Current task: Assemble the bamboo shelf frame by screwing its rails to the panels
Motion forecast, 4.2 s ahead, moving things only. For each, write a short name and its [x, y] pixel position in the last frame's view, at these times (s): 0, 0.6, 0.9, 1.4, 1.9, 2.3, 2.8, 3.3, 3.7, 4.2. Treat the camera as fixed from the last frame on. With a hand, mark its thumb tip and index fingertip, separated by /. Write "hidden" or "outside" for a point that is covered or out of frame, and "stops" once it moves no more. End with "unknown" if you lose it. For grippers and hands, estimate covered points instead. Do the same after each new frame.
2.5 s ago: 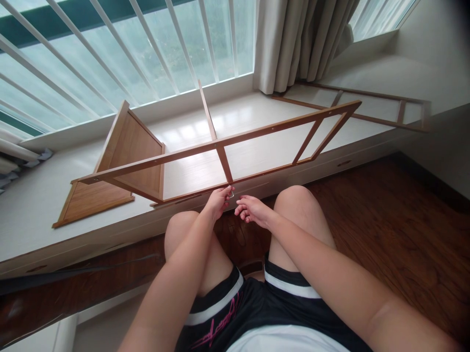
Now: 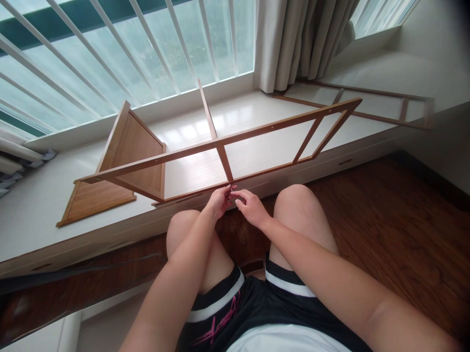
left hand: [231, 187]/[236, 187] [232, 188]/[236, 189] [228, 184]/[236, 191] [236, 213]/[233, 217] [239, 218]/[237, 222] [240, 218]/[237, 223] [240, 222]/[237, 228] [240, 223]/[236, 229] [236, 210]/[237, 216] [228, 188]/[235, 192]
right hand: [238, 201]/[230, 195] [236, 200]/[232, 195] [244, 194]/[248, 191] [319, 211]/[313, 210] [321, 239]/[317, 245] [334, 234]/[338, 246] [339, 291]/[342, 288] [302, 213]/[304, 217] [261, 207]/[268, 209] [236, 215]/[235, 190]

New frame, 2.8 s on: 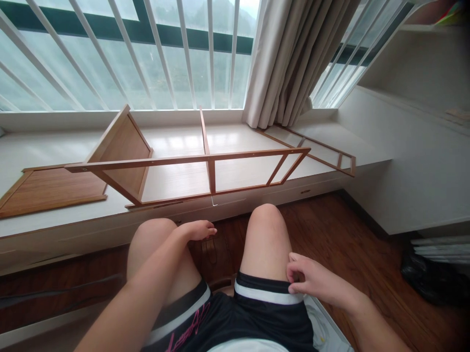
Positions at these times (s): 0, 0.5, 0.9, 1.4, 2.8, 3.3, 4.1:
left hand: [218, 231]/[213, 238] [217, 233]/[212, 239] [215, 220]/[215, 227] [212, 199]/[216, 204] [216, 198]/[219, 201] stops
right hand: [294, 291]/[296, 288] [271, 225]/[272, 228] [239, 217]/[244, 219] [215, 224]/[218, 201] [214, 223]/[216, 205] [214, 222]/[215, 204] [209, 223]/[204, 215]

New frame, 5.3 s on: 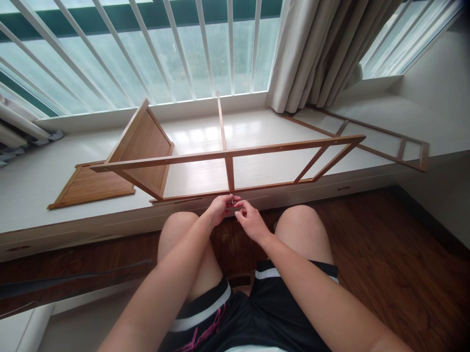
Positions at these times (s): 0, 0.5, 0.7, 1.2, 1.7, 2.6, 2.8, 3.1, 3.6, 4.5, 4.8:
right hand: [238, 213]/[235, 209] [236, 216]/[230, 209] [235, 218]/[227, 205] [232, 223]/[227, 205] [230, 227]/[227, 204] [227, 231]/[227, 204] [227, 231]/[226, 204] [227, 231]/[228, 203] [231, 223]/[235, 197] stops

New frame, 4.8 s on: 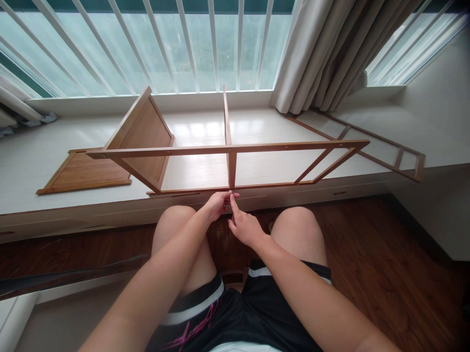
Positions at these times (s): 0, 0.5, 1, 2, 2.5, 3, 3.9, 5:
right hand: [229, 221]/[231, 195] [228, 221]/[230, 196] [230, 220]/[235, 194] [228, 221]/[233, 196] [228, 221]/[232, 195] [229, 221]/[233, 195] [229, 220]/[233, 196] [234, 200]/[230, 204]

